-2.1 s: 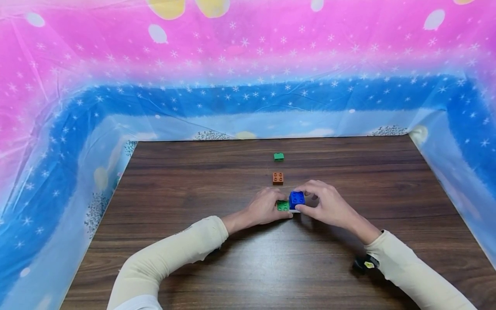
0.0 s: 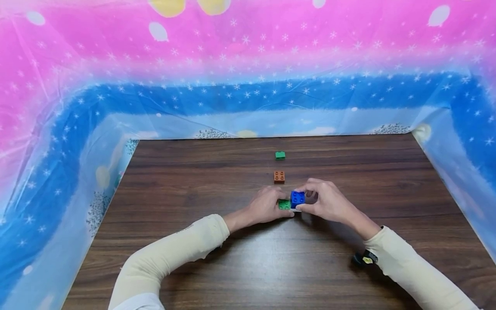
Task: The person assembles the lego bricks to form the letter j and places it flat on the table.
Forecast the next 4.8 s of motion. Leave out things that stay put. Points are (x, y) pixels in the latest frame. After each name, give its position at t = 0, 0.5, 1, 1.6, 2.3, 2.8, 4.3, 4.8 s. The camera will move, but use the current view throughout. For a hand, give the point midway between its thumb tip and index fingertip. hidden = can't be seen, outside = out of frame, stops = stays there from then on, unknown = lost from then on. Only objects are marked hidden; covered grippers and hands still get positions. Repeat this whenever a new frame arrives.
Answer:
orange lego brick: (279, 177) (279, 177) (279, 177) (279, 177) (279, 177) (279, 176) (290, 169) (294, 172)
right hand: (289, 198) (288, 198) (293, 187) (288, 174) (276, 171) (273, 175) (282, 170) (286, 173)

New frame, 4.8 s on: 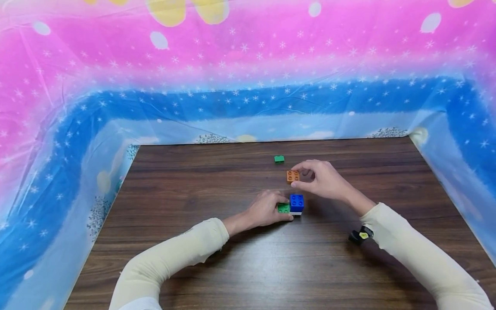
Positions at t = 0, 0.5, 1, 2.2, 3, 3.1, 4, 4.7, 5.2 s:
orange lego brick: (293, 176) (294, 184) (298, 192) (298, 197) stops
left hand: (285, 208) (285, 208) (286, 208) (286, 208) (286, 209) (286, 209) (286, 209) (285, 208) (272, 206)
right hand: (285, 177) (287, 184) (291, 191) (291, 197) stops

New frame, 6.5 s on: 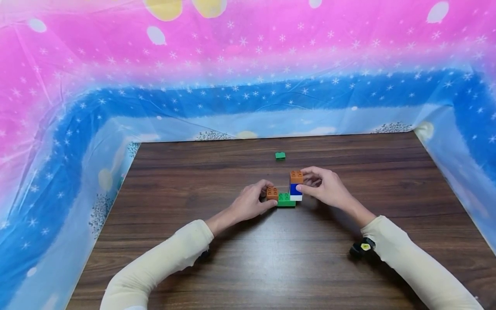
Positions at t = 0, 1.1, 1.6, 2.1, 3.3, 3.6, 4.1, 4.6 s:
blue lego brick: (295, 189) (292, 177) stops
orange lego brick: (297, 177) (292, 166) stops
left hand: (270, 192) (269, 187) (269, 185) stops
right hand: (292, 179) (288, 168) (287, 167) (287, 167) (287, 169) (290, 166) (285, 150) (275, 153)

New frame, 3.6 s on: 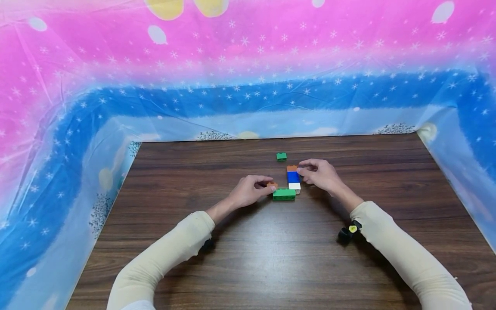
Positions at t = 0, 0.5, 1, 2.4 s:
right hand: (291, 166) (286, 151) (277, 153) (286, 158)

